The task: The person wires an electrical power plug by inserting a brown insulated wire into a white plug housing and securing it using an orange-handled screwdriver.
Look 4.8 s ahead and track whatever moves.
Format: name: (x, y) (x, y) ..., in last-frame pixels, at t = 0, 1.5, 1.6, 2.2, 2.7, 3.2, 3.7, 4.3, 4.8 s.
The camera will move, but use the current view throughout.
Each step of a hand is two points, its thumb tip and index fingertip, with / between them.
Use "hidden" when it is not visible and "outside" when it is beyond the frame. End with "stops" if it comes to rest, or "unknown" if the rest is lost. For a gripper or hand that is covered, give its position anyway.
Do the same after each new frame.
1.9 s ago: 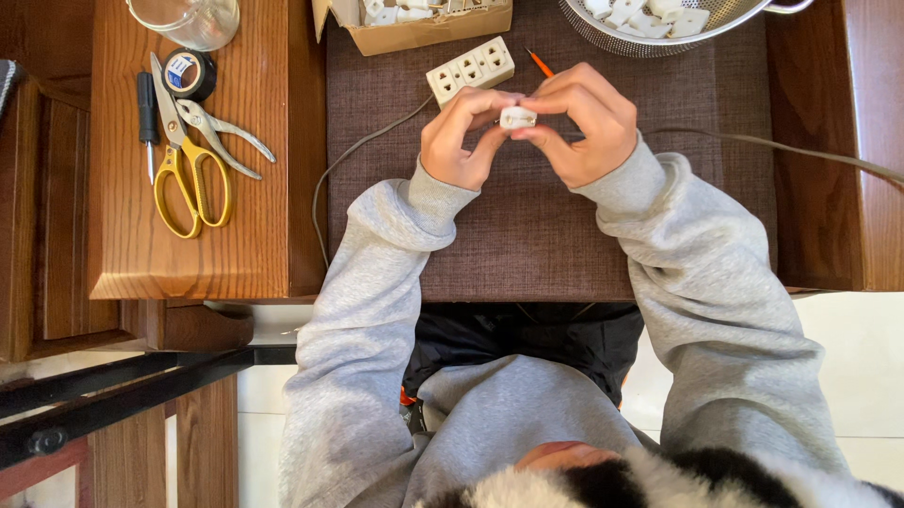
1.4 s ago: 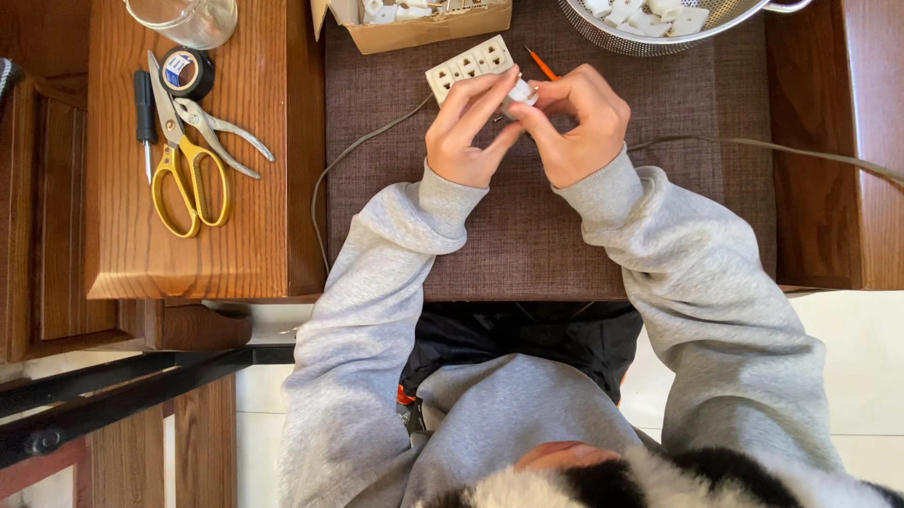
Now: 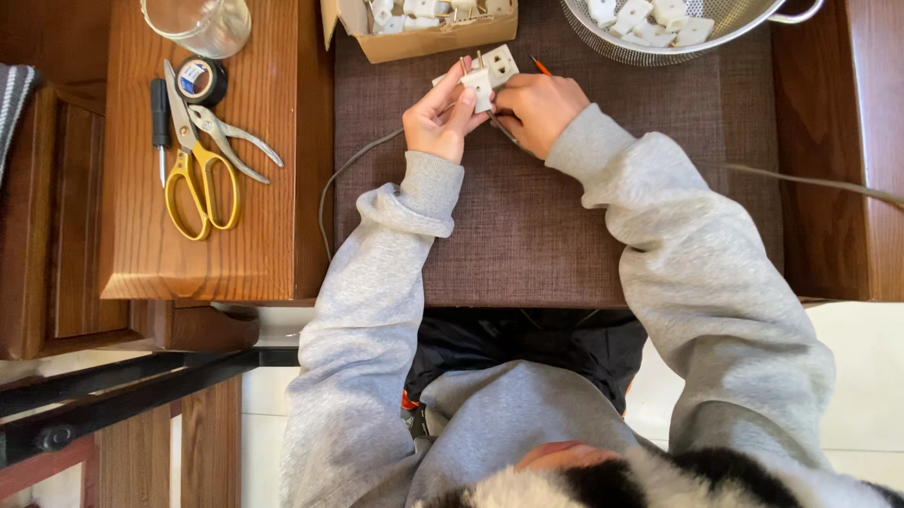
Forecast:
white two-pin plug: (477, 89) (501, 98) (502, 98) (502, 102) (501, 102) (496, 119) (502, 123) (518, 121) (506, 134)
left hand: (472, 91)/(465, 63) (498, 106)/(492, 78) (497, 107)/(491, 78) (501, 108)/(496, 81) (497, 106)/(494, 83) (491, 131)/(507, 84) (502, 128)/(507, 108) (516, 132)/(516, 127) (510, 142)/(515, 142)
right hand: (500, 118)/(502, 115) (512, 97)/(515, 102) (512, 97)/(515, 104) (512, 100)/(521, 100) (507, 102)/(518, 94) (512, 127)/(508, 117) (526, 123)/(521, 114) (522, 95)/(521, 98) (512, 128)/(513, 124)

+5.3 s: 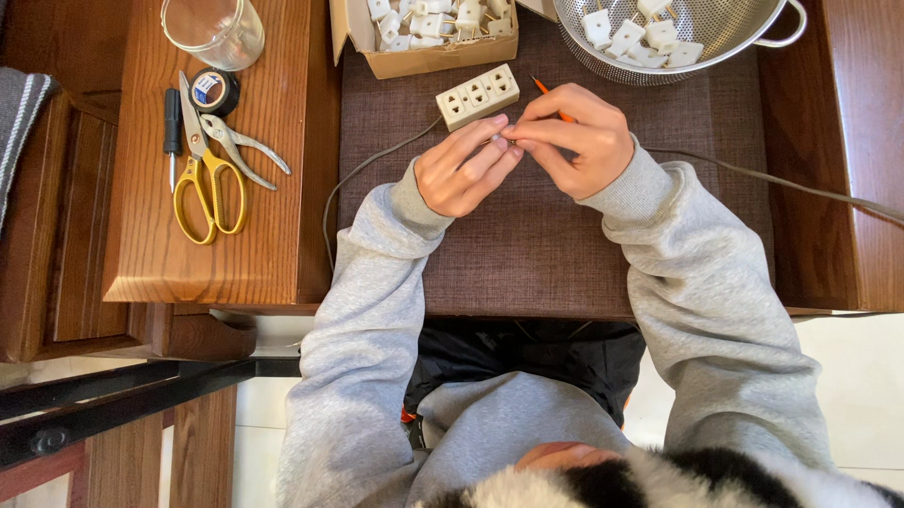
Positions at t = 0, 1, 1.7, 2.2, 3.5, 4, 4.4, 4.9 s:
brown insulated wire: (742, 169) (749, 185) (656, 159) (619, 152) (642, 164) (642, 166) (637, 170) (634, 172)
orange-handled screwdriver: (564, 113) (564, 111) (653, 67) (575, 84) (581, 87) (573, 89) stops
left hand: (510, 149)/(516, 145) (517, 147)/(519, 156) (514, 152)/(510, 157) (511, 149)/(507, 158) (508, 152)/(508, 162) stops
right hand: (523, 131)/(508, 131) (570, 132)/(588, 120) (695, 2)/outside (571, 45)/(590, 64) (590, 59)/(595, 59) (551, 76)/(565, 64) (533, 103)/(581, 62) (589, 63)/(555, 36)

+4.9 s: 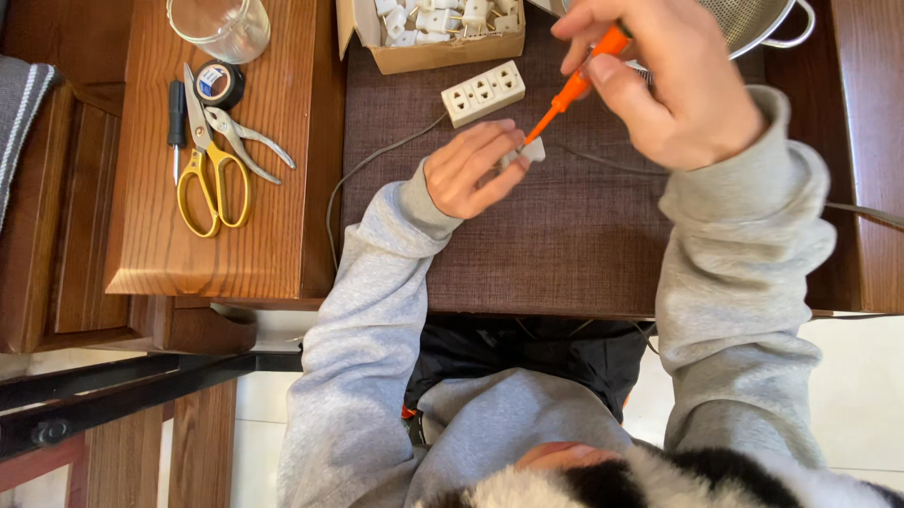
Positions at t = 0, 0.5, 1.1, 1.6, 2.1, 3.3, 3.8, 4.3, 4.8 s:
white two-pin plug: (525, 152) (522, 155) (518, 159) (522, 161) (522, 153) (509, 102) (455, 76) (442, 70) (435, 70)
brown insulated wire: (643, 171) (629, 163) (617, 157) (604, 154) (597, 158) (653, 159) (618, 158) (739, 187) (731, 191)
orange-handled screwdriver: (578, 85) (579, 85) (583, 91) (580, 109) (578, 90) (635, 17) (564, 53) (494, 95) (494, 95)
left hand: (528, 155)/(522, 158) (521, 155)/(517, 164) (515, 163)/(511, 169) (522, 162)/(518, 168) (521, 155)/(516, 161) (500, 113)/(490, 78) (450, 85)/(437, 55) (428, 73)/(426, 44) (454, 80)/(425, 37)
right hand: (601, 60)/(568, 33) (556, 73)/(582, 41) (584, 65)/(607, 55) (550, 110)/(585, 86) (571, 90)/(583, 52) outside/(662, 8) (549, 57)/(558, 48) (490, 128)/(500, 123) (488, 131)/(492, 120)

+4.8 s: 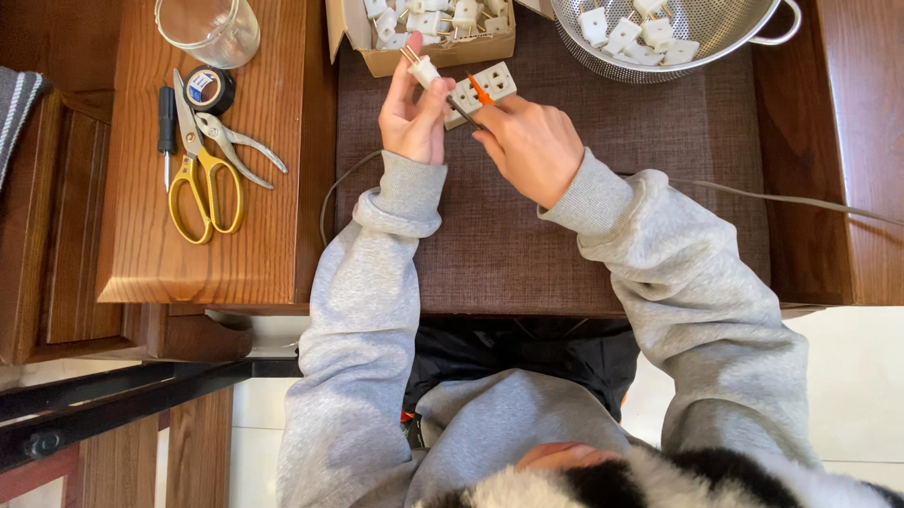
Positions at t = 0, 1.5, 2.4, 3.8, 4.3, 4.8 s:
white two-pin plug: (425, 72) (420, 60) (446, 73) (447, 74) (457, 79) (456, 78)
brown insulated wire: (720, 188) (724, 183) (758, 199) (773, 203) stops
orange-handled screwdriver: (484, 96) (483, 76) (492, 78) (505, 85) (526, 84) (534, 77)
left hand: (444, 82)/(414, 40) (413, 74)/(425, 48) (440, 83)/(443, 65) (442, 83)/(442, 66) (454, 90)/(452, 72) (455, 91)/(450, 71)
right hand: (479, 132)/(483, 121) (499, 83)/(485, 69) (500, 79)/(503, 74) (500, 98)/(508, 73) (514, 87)/(514, 72) (514, 75)/(520, 70)

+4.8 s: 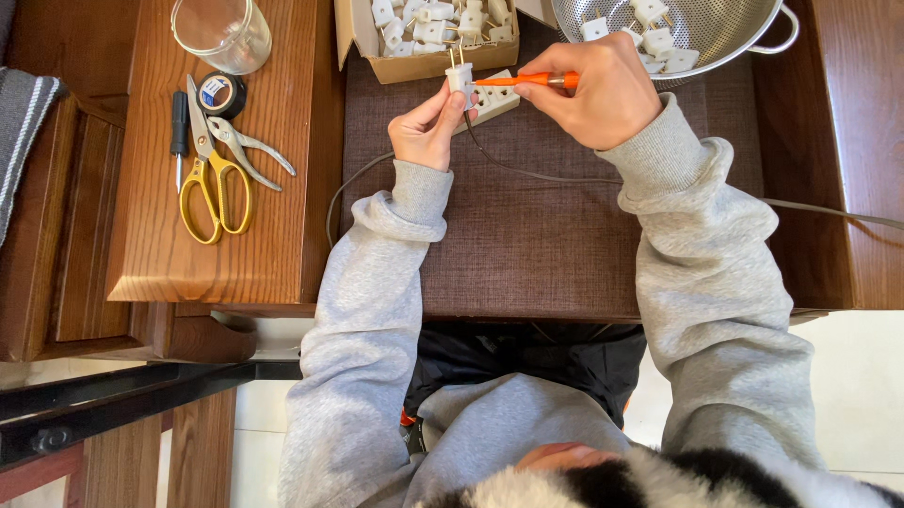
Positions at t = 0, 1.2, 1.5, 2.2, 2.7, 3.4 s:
white two-pin plug: (460, 85) (489, 121) (482, 108) (535, 57) (508, 76) (507, 77)
brown insulated wire: (774, 202) (747, 173) (741, 184) (776, 67) (731, 80) (733, 79)
orange-handled screwdriver: (537, 80) (564, 63) (574, 104) stops
left hand: (460, 97)/(455, 78) (499, 126)/(484, 117) (478, 105)/(481, 102) (469, 101)/(471, 97) (469, 130)/(455, 92) (467, 133)/(454, 93)
right hand: (517, 81)/(523, 77) (514, 93)/(516, 84) (492, 121)/(478, 95) (561, 51)/(540, 40) (528, 57)/(530, 64) (481, 145)/(477, 139)

